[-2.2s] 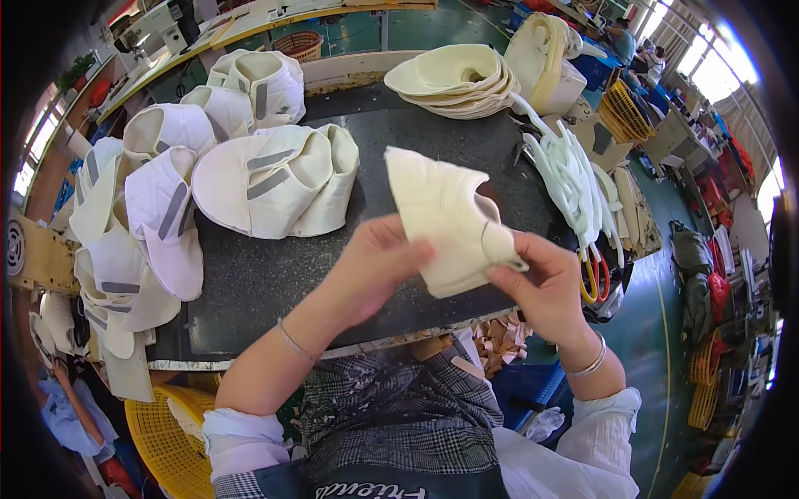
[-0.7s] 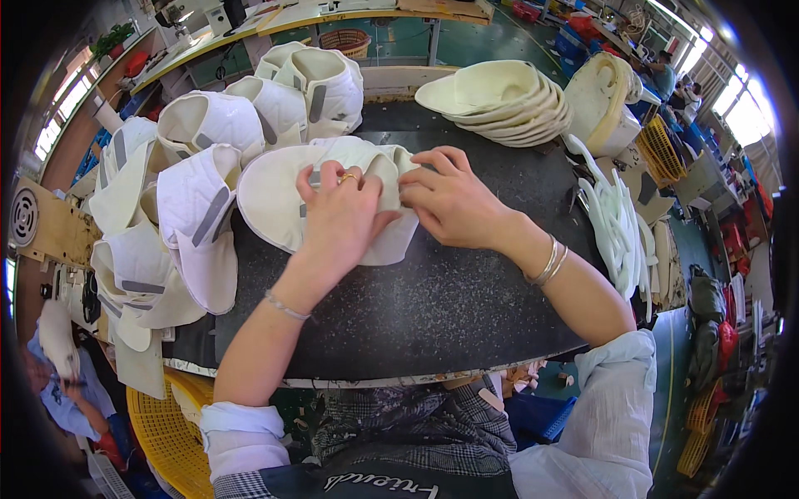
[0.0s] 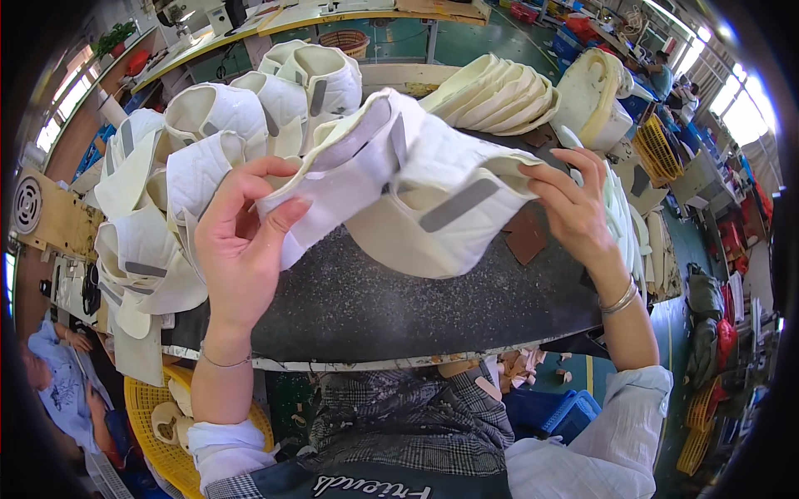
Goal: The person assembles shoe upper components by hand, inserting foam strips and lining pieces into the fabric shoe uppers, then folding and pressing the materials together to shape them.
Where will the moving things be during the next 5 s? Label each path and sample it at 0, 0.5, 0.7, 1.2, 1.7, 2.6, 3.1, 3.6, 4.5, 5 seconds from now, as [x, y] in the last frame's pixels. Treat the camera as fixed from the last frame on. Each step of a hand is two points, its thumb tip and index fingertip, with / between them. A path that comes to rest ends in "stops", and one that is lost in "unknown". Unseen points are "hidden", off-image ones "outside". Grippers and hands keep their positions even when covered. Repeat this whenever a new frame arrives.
white shoe upper with grey strips: [343, 168] [357, 190] [371, 195] [416, 232] [458, 272] [420, 174] [355, 216] stops
white shoe upper with grey strips: [449, 206] [483, 234] [489, 242] [494, 239] [524, 253] [504, 261] [507, 273] [495, 299] stops
left hand: [299, 207]/[279, 208] [294, 207]/[281, 206] [305, 216]/[294, 216] [429, 225]/[410, 233] [482, 237]/[464, 241] [367, 149]/[356, 150] [411, 231]/[442, 153] [475, 262]/[479, 260] [461, 255]/[465, 237] [476, 271]/[481, 267]
right hand: [544, 198]/[538, 187] [579, 241]/[578, 232] [580, 243]/[580, 232] [492, 261]/[521, 215] [470, 273]/[499, 237] [508, 274]/[516, 272] [515, 232]/[504, 229] [494, 302]/[496, 283] [485, 342]/[490, 334] [484, 293]/[485, 288]

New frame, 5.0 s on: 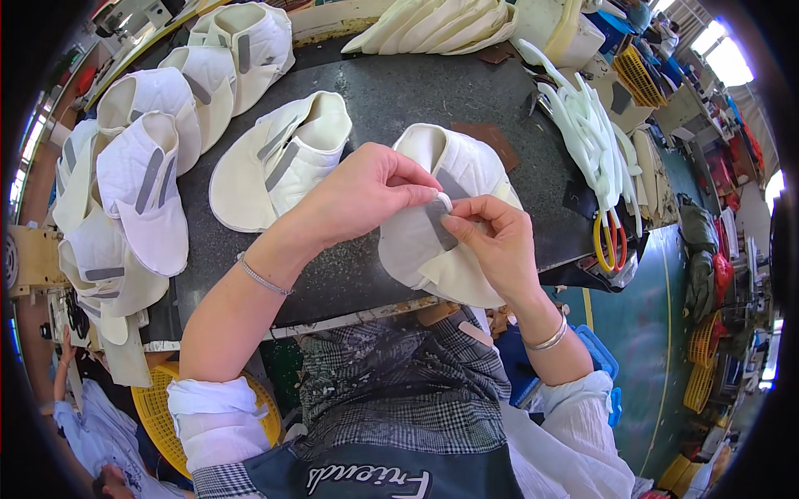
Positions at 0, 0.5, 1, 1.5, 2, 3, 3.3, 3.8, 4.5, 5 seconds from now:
white shoe upper with grey strips: [277, 160] [277, 160] [277, 160] [277, 160] [277, 160] [276, 155] [323, 196] [263, 208] [216, 195] [216, 195]
white shoe upper with grey strips: [447, 218] [458, 225] [451, 237] [424, 170] [431, 181] [423, 181] [457, 168] [541, 81] [444, 203] outside
left hand: [431, 198]/[439, 194] [428, 183]/[433, 181] [435, 204]/[440, 199] [395, 184]/[396, 159] [403, 189]/[398, 178] [384, 203]/[391, 167] [457, 275]/[443, 113] [273, 223]/[258, 168] [390, 267]/[402, 241] [345, 86]/[358, 67]
right hand: [448, 225]/[451, 218] [528, 228]/[526, 226] [452, 233]/[458, 230] [447, 266]/[465, 203] [462, 236]/[463, 218] [445, 287]/[435, 232] [525, 218]/[521, 187] [558, 161]/[564, 140] [615, 156]/[620, 140] [658, 167]/[647, 159]

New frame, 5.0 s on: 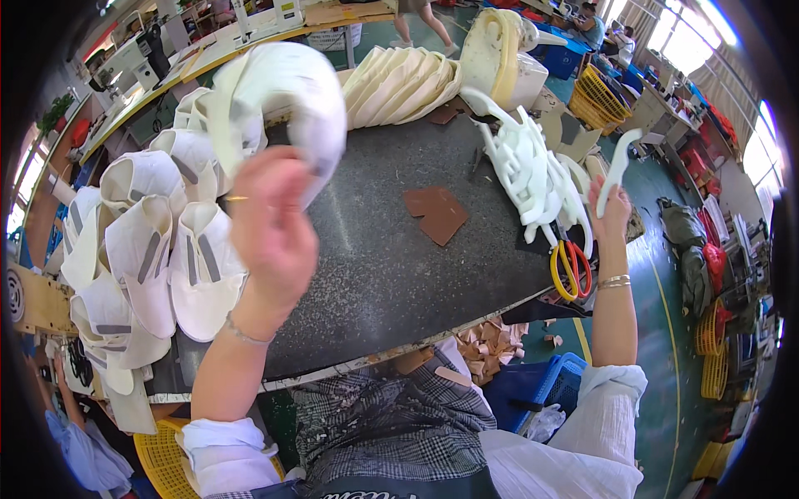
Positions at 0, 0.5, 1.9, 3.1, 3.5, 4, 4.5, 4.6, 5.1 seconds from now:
white shoe upper with grey strips: [281, 112] [352, 234] [352, 234] [353, 263] [350, 240] [367, 258] [387, 263] [388, 262] [402, 310]
white foam strip: [617, 168] [388, 342] [347, 328] [265, 273] [304, 294] [386, 324] [398, 329] [401, 333] [441, 346]
left hand: [296, 183]/[302, 169] [371, 347]/[376, 318] [348, 335]/[354, 322] [354, 321]/[340, 310] [413, 341]/[422, 284] [355, 326]/[348, 310] [375, 311]/[383, 294] [389, 315]/[401, 292] [399, 361]/[383, 345]
right hand: [615, 184]/[603, 179] [441, 330]/[433, 317] [419, 334]/[415, 319] [398, 315]/[395, 307] [409, 392]/[412, 378] [399, 345]/[390, 305] [420, 345]/[418, 323] [420, 348]/[417, 328] [472, 348]/[480, 282]

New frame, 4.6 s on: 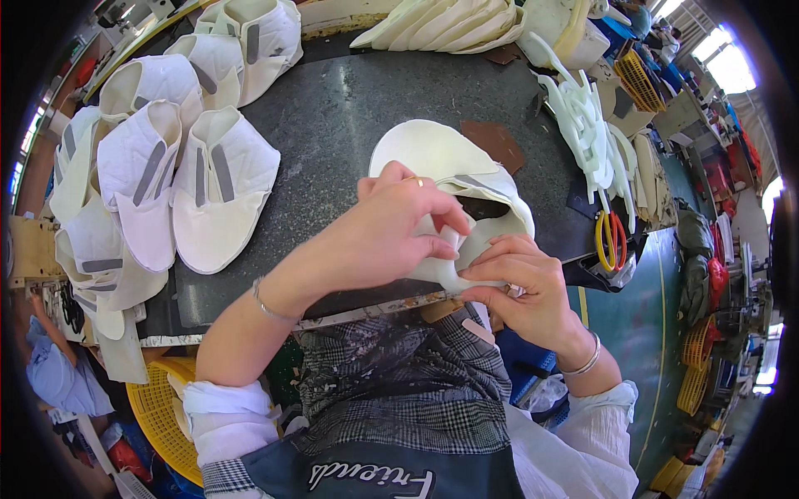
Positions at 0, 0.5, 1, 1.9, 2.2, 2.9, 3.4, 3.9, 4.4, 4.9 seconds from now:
white shoe upper with grey strips: [452, 193] [489, 251] [384, 253] [378, 253] [415, 331] [491, 169] [506, 182] [431, 208] [463, 181] [454, 190]
white foam strip: [452, 278] [522, 300] [382, 169] [371, 170] hidden hidden hidden hidden hidden hidden
left hand: [442, 255]/[458, 230] [474, 314]/[464, 292] [314, 194]/[313, 181] [324, 239]/[326, 195] [293, 283]/[342, 287] [441, 200]/[449, 164] [455, 204]/[451, 156] [391, 107]/[401, 119] [401, 130]/[402, 137] [437, 131]/[429, 145]
right hand: [468, 297]/[470, 275] [545, 305]/[563, 233] [482, 189]/[459, 185] [432, 229]/[438, 181] [524, 252]/[491, 279] [429, 258]/[453, 158] [495, 249]/[468, 154] [530, 176]/[467, 157] [494, 211]/[479, 159] [472, 254]/[457, 188]

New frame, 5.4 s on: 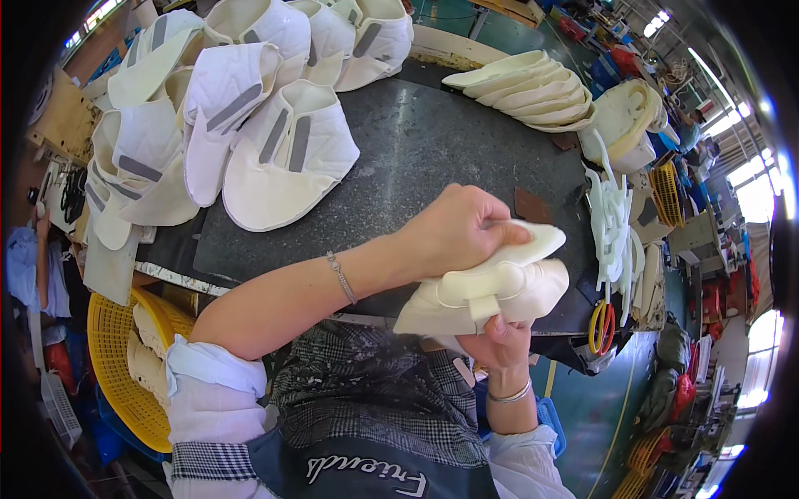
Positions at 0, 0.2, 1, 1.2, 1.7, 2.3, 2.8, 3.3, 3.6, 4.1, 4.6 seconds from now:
white shoe upper with grey strips: [489, 284] [492, 295] [539, 251] [513, 234] [498, 227] [512, 218] [504, 235] [486, 229] [486, 240] [506, 227] [512, 238]
left hand: [517, 243]/[502, 245] [510, 229]/[507, 209] [504, 299]/[502, 250] [494, 273]/[486, 240] [477, 271]/[479, 240] [423, 268]/[447, 240] [492, 236]/[498, 247] [451, 182]/[464, 193] [468, 240]/[483, 227] [470, 250]/[469, 231] [470, 303]/[484, 273]
right hand: [493, 329]/[481, 265] [506, 327]/[500, 261] [505, 305]/[510, 249] [505, 280]/[504, 233] [533, 254]/[532, 233] [563, 263]/[531, 217] [523, 280]/[500, 233] [524, 284]/[498, 235] [540, 288]/[510, 237] [558, 273]/[536, 225] [578, 260]/[556, 221]

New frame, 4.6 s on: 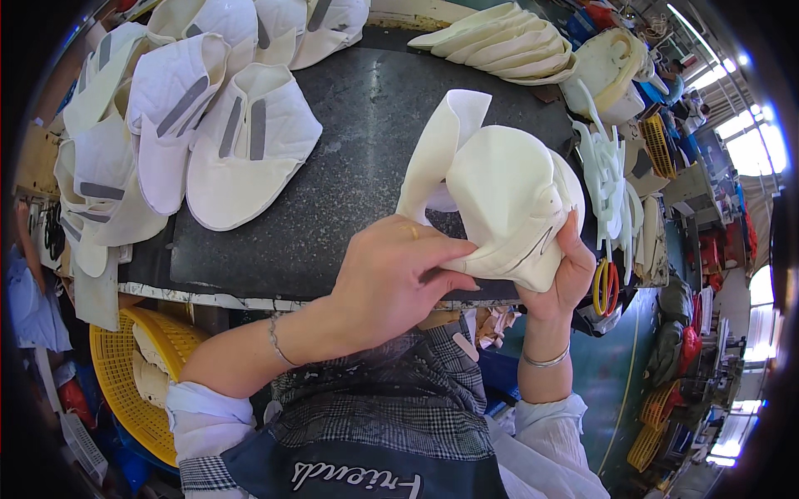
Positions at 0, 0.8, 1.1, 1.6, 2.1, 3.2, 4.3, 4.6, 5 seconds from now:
white shoe upper with grey strips: [499, 200] [540, 200] [540, 192] [545, 188] [561, 188] [416, 230] [410, 176] [410, 195] [412, 182]
left hand: [459, 277]/[470, 242] [483, 278]/[482, 257] [493, 254]/[487, 231] [510, 232]/[498, 211] [496, 220]/[493, 197] [367, 239]/[391, 240] [449, 234]/[440, 201] [426, 235]/[431, 193] [440, 204]/[439, 178]
right hand: [575, 219]/[546, 177] [593, 236]/[585, 176] [570, 234]/[580, 175] [534, 224]/[571, 174] [515, 229]/[556, 182] [453, 292]/[456, 226] [482, 228]/[481, 208] [478, 200]/[465, 183] [460, 209]/[452, 182]

